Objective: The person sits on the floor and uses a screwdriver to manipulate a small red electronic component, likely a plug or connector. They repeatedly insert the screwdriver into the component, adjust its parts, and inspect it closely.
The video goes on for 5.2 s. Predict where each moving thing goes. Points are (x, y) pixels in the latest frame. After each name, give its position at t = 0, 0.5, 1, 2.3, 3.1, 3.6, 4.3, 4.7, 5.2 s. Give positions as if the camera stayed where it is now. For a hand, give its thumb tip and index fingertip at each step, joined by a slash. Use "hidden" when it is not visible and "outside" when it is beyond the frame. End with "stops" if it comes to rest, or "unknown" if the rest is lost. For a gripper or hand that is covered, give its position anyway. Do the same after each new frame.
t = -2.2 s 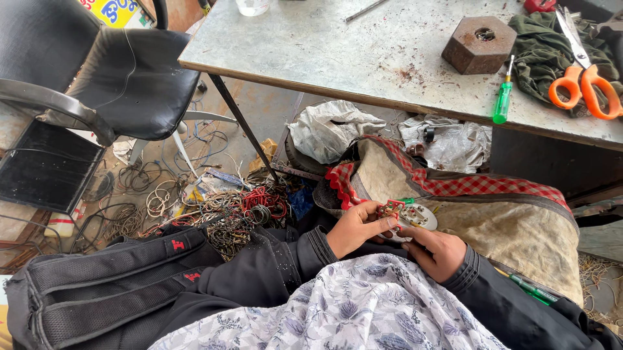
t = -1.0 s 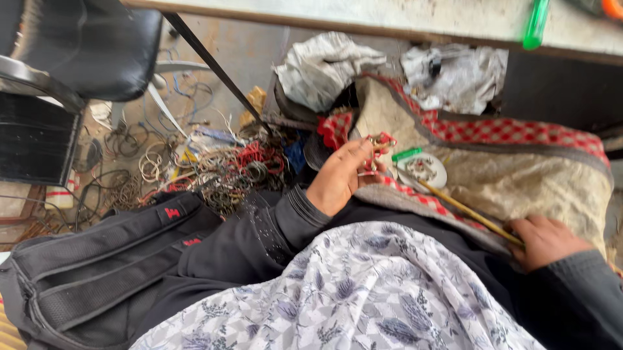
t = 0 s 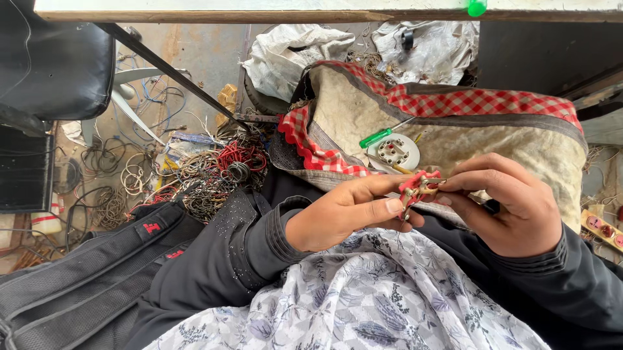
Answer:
small red electrical component: (417, 189) (419, 191) (402, 192) (403, 186) (363, 128) (331, 139) (318, 134) stops
long yellow screwdriver with dark green handle: (414, 174) (414, 174) (414, 174) hidden hidden hidden (462, 202) (501, 208) (393, 193)
beige cloth with red checkered border: (453, 141) (453, 141) (453, 141) (453, 141) (456, 148) (450, 154) (442, 154) (441, 157) (437, 157)
left hand: (395, 202)/(427, 184) (403, 218)/(415, 163) (405, 230)/(404, 165) (393, 215)/(398, 200) (292, 145)/(297, 137) (323, 169)/(324, 142) (300, 151)/(309, 138) (305, 154)/(310, 140) (299, 148)/(312, 135)
right hand: (449, 195)/(448, 179) (426, 205)/(442, 179) (419, 220)/(420, 201) (414, 207)/(414, 202) (367, 155)/(369, 148) (335, 157)/(335, 149) (508, 235)/(507, 210) (552, 234)/(548, 219) (444, 232)/(424, 200)

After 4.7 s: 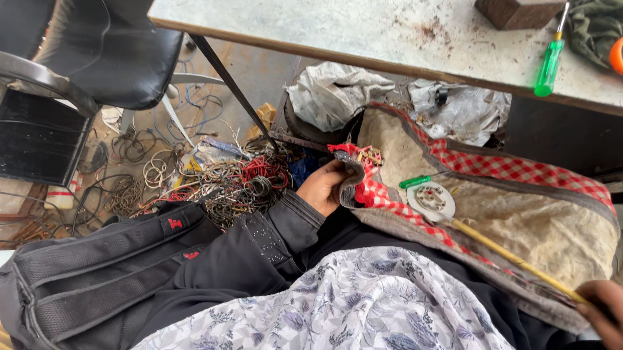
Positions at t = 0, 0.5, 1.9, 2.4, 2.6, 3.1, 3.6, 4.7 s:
small red electrical component: (369, 157) (368, 157) (360, 156) (366, 161) (367, 161) (366, 166) (363, 167) (361, 171)
long yellow screwdriver with dark green handle: (521, 263) (432, 226) (456, 233) (436, 239) (436, 241) (434, 247) (426, 244) (442, 246)
left hand: (349, 173)/(356, 161) (348, 166)/(363, 157) (346, 150)/(359, 151) (347, 135)/(371, 143) (345, 134)/(375, 145) (349, 136)/(373, 150) (351, 142)/(375, 154) (356, 145)/(373, 150)
right hand: (568, 299)/(566, 283) (474, 274)/(460, 239) (504, 300)/(496, 261) (485, 294)/(467, 264) (489, 296)/(467, 272) (495, 299)/(472, 279) (481, 297)/(464, 271) (491, 285)/(469, 266)

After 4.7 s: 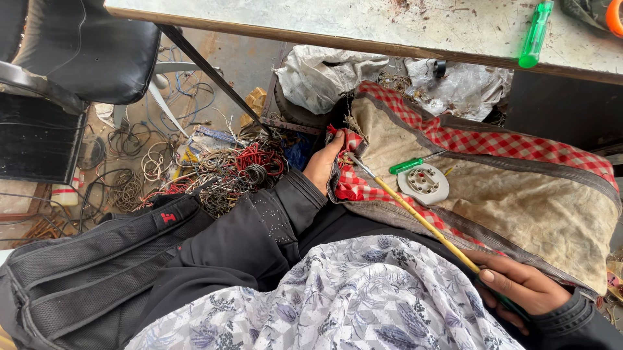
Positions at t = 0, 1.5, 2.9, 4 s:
left hand: (339, 133)/(358, 136) (351, 148)/(360, 146) (345, 142)/(360, 149) (357, 154)/(366, 160)
right hand: (484, 268)/(463, 250) (477, 272)/(461, 244) (481, 264)/(461, 259) (489, 281)/(468, 238)

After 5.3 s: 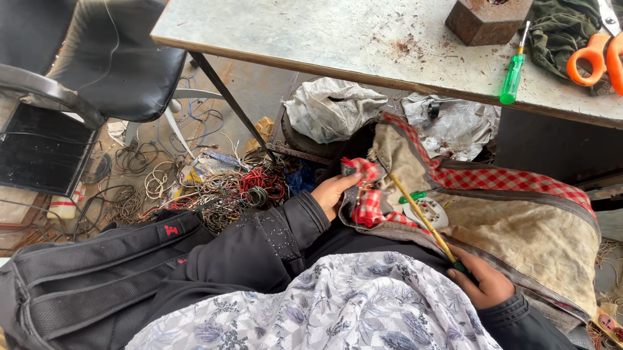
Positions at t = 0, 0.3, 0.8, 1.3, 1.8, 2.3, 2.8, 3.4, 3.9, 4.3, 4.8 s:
small red electrical component: hidden hidden hidden hidden hidden (364, 179) (385, 184) (407, 195) (395, 192) (399, 196) (361, 175)
long yellow screwdriver with dark green handle: (424, 220) (427, 218) (431, 224) (432, 230) (442, 220) (424, 242) (428, 242) (458, 263) (473, 275) (459, 259) (448, 251)
beige cloth with red checkered border: (472, 216) (471, 219) (479, 223) (481, 223) (475, 214) (469, 217) (482, 220) (506, 234) (493, 225) (493, 223) (466, 210)
left hand: (358, 174)/(370, 176) (360, 168)/(379, 174) (375, 177)/(387, 184) (380, 192)/(385, 192) (361, 175)/(369, 179) (342, 161)/(357, 163) (368, 170)/(385, 170) (387, 174)/(395, 168) (377, 179)/(387, 167) (388, 204)/(389, 167) (345, 174)/(348, 168)
right hand: (450, 275)/(452, 246) (450, 273)/(454, 244) (456, 285)/(459, 252) (456, 292)/(458, 257) (463, 291)/(470, 256) (469, 309)/(463, 267) (468, 308)/(461, 265) outside/(506, 303) outside/(521, 317) (499, 329)/(494, 285) (499, 318)/(489, 275)

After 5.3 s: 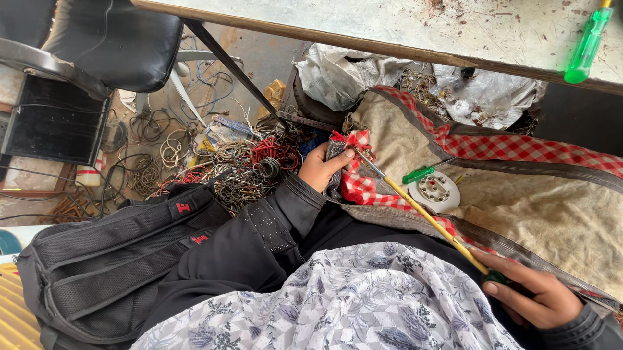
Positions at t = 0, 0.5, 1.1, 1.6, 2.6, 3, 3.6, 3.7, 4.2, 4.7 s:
small red electrical component: (364, 156) (353, 155) (356, 165) (356, 176) (353, 144) (362, 149) (365, 152) (368, 150) (368, 162) (369, 160)
long yellow screwdriver with dark green handle: (440, 228) (432, 226) (430, 224) (426, 227) (456, 230) (444, 237) (451, 245) (450, 246) (460, 243) (447, 235)
beige cloth with red checkered border: (479, 194) (482, 194) (477, 192) (494, 203) stops
left hand: (348, 153)/(350, 150) (341, 142)/(347, 142) (340, 147)/(354, 150) (346, 181)/(348, 170) (342, 144)/(348, 140) (350, 150)/(356, 146) (352, 154)/(359, 147) (353, 153)/(360, 147) (360, 164)/(364, 158) (358, 162)/(362, 156)
right hand: (490, 290)/(476, 254) (487, 287)/(475, 252) (480, 275)/(467, 241) (477, 272)/(463, 238) (503, 297)/(488, 259) (491, 291)/(474, 260) (507, 287)/(473, 269) (501, 284)/(470, 269) (514, 274)/(488, 260) (489, 282)/(481, 254)

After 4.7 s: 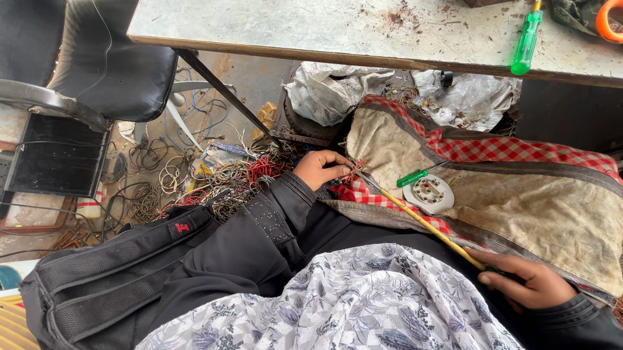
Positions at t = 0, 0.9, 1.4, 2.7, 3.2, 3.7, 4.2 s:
long yellow screwdriver with dark green handle: (439, 234) (476, 228) (497, 195) (435, 233) (440, 232) stops
right hand: (483, 277)/(474, 250) (517, 294)/(505, 261) (526, 268)/(528, 235) (485, 271)/(473, 257) (492, 268)/(479, 259) stops

